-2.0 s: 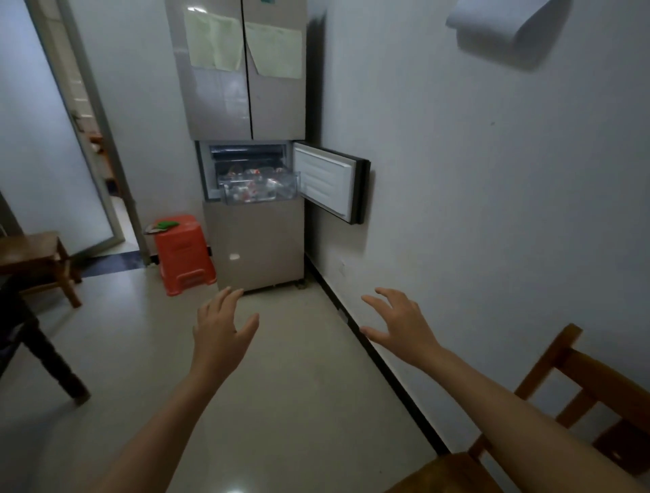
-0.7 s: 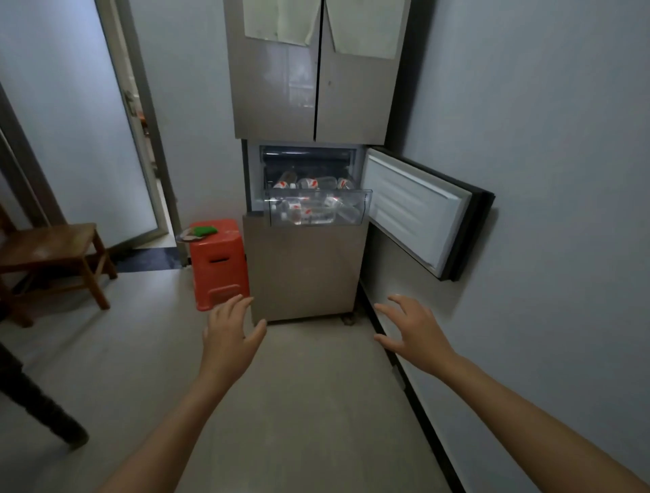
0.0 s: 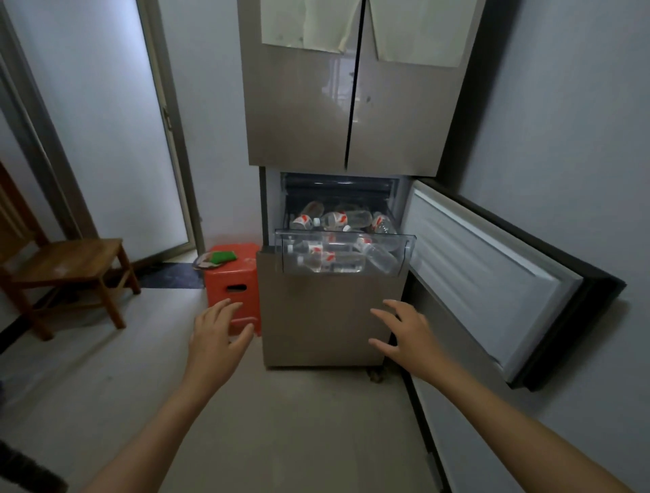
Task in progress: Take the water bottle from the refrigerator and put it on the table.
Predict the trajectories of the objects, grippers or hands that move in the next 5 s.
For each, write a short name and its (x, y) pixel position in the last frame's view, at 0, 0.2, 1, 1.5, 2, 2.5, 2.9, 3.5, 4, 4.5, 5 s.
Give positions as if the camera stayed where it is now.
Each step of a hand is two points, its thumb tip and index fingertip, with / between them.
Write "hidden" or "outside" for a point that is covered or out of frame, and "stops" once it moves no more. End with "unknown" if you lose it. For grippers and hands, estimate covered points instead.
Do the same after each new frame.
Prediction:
clear water bottle with red label: (307, 217) (307, 217) (307, 217) (307, 217) (307, 217) (307, 214) (311, 211) (300, 205) (299, 210) (301, 211) (301, 177)
clear water bottle with red label: (378, 254) (378, 254) (378, 254) (378, 254) (357, 250) (360, 260) (356, 250) (356, 238) (355, 239) (354, 241) (348, 189)
left hand: (247, 326)/(236, 303) (253, 284)/(242, 270) (303, 239)/(300, 230) (317, 226)/(310, 234) (316, 218)/(307, 226) (304, 237)/(295, 215) (298, 232)/(299, 209) (302, 196)/(301, 189) (309, 218)/(293, 204) (309, 216)/(293, 203) (309, 179)/(288, 161)
right hand: (372, 345)/(375, 313) (355, 311)/(357, 282) (360, 244)/(365, 230) (356, 227)/(356, 215) (350, 230)/(352, 220) (351, 243)/(351, 226) (346, 234)/(349, 217) (346, 220)/(358, 204) (344, 222)/(356, 206) (345, 224)/(355, 206) (339, 178)/(346, 152)

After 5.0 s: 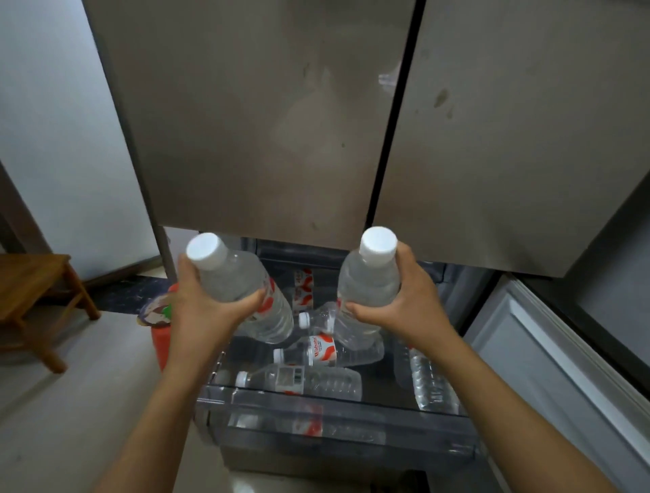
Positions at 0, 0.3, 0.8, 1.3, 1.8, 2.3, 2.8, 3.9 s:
clear water bottle with red label: (244, 290) (111, 302) outside outside outside hidden hidden hidden
clear water bottle with red label: (366, 290) (264, 275) (35, 404) (85, 399) (115, 462) outside hidden hidden
left hand: (265, 294)/(217, 245) (127, 309)/(41, 252) outside outside outside unknown
right hand: (340, 304)/(367, 241) (237, 292)/(261, 210) outside (43, 418)/(38, 351) outside/(28, 433) outside unknown

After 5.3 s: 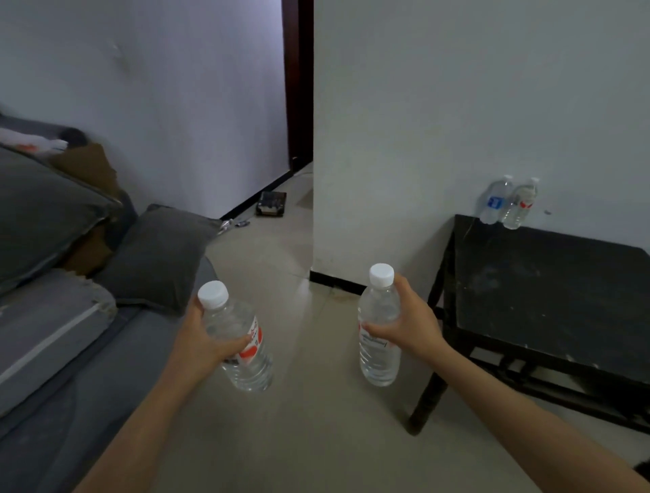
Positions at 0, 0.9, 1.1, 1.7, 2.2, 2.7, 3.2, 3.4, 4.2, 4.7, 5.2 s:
clear water bottle with red label: (237, 341) (263, 227) (285, 228) (339, 197) (364, 178) (419, 192) (498, 204) (508, 211) (555, 208) hidden hidden
clear water bottle with red label: (380, 327) (337, 241) (356, 243) (388, 207) (405, 190) (448, 209) (527, 225) (531, 228) (573, 217) (575, 211) (571, 208)
left hand: (257, 343)/(224, 293) (264, 214)/(263, 199) (287, 214)/(289, 201) (345, 185)/(343, 177) (368, 169)/(370, 163) (424, 188)/(429, 174) (504, 199)/(508, 193) (515, 206)/(521, 198) (555, 208)/(560, 197) (564, 190)/(574, 185) (562, 189)/(569, 189)
right hand: (361, 321)/(379, 275) (326, 232)/(348, 212) (344, 234)/(369, 215) (381, 200)/(400, 186) (398, 183)/(418, 174) (445, 201)/(467, 192) (520, 218)/(546, 210) (525, 221)/(549, 211) (568, 209)/(590, 205) (567, 202)/(588, 202) (559, 200)/(581, 201)

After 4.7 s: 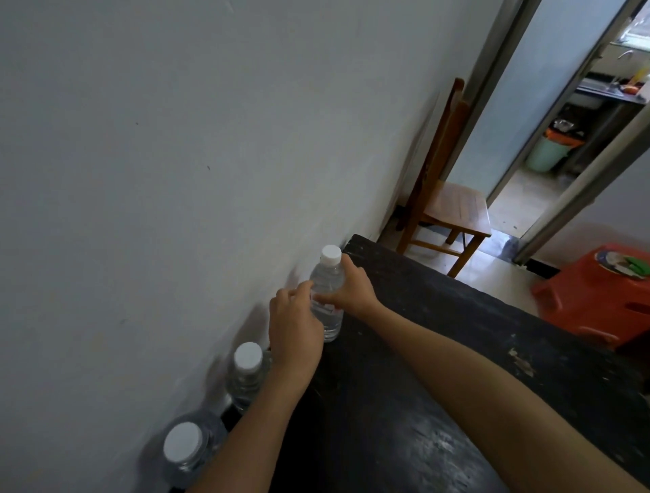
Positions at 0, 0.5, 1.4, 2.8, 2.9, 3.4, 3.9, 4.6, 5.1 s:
clear water bottle with red label: (327, 295) (309, 287) (310, 291) (310, 291) (310, 291) hidden hidden hidden hidden
left hand: (311, 303)/(306, 272) (297, 297)/(300, 281) (369, 418)/(360, 369) unknown
right hand: (309, 294)/(326, 262) (287, 295)/(306, 260) (482, 442)/(491, 367) unknown

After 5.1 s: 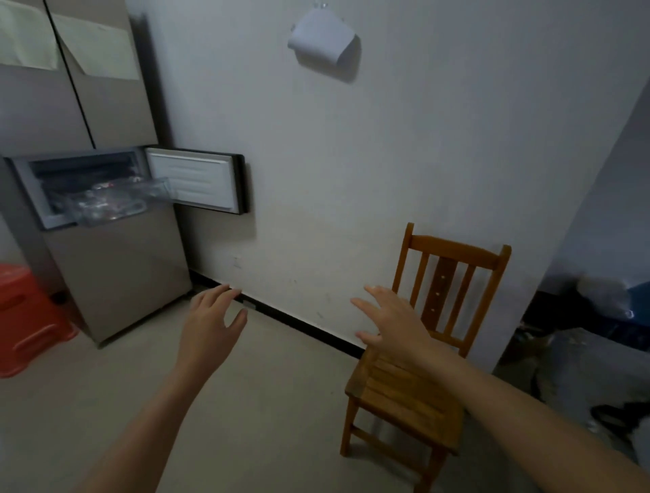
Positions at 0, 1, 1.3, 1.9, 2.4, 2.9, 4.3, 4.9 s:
left hand: (240, 313)/(236, 292) (183, 255)/(172, 243) (164, 242)/(153, 231) (150, 207)/(141, 199) (113, 204)/(106, 197) (111, 200)/(104, 197) (78, 186)/(74, 195) (81, 190)/(77, 199)
right hand: (354, 325)/(350, 288) (278, 249)/(270, 227) (257, 235)/(248, 215) (215, 202)/(207, 189) (177, 185)/(171, 174) (160, 184)/(157, 179) (107, 185)/(98, 177) (108, 192)/(90, 184)

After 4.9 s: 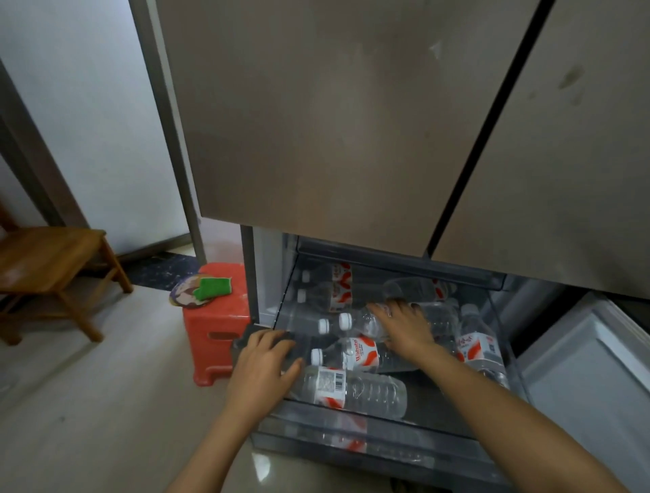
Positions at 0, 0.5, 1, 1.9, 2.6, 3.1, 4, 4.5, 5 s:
clear water bottle with red label: (396, 320) (413, 313) (439, 352) (432, 355) (425, 363) (437, 302) (194, 475) outside hidden
clear water bottle with red label: (347, 391) (347, 391) (345, 389) (351, 361) (377, 364) (342, 294) outside hidden hidden
left hand: (298, 363)/(290, 360) (306, 366)/(296, 352) (300, 386)/(313, 356) (333, 332)/(344, 317) (403, 373)/(379, 332) (362, 299)/(332, 249) outside unknown
right hand: (388, 335)/(368, 295) (398, 337)/(406, 291) (417, 357)/(453, 321) (411, 359)/(448, 321) (405, 365)/(434, 322) (399, 318)/(438, 255) outside/(130, 389) outside unknown

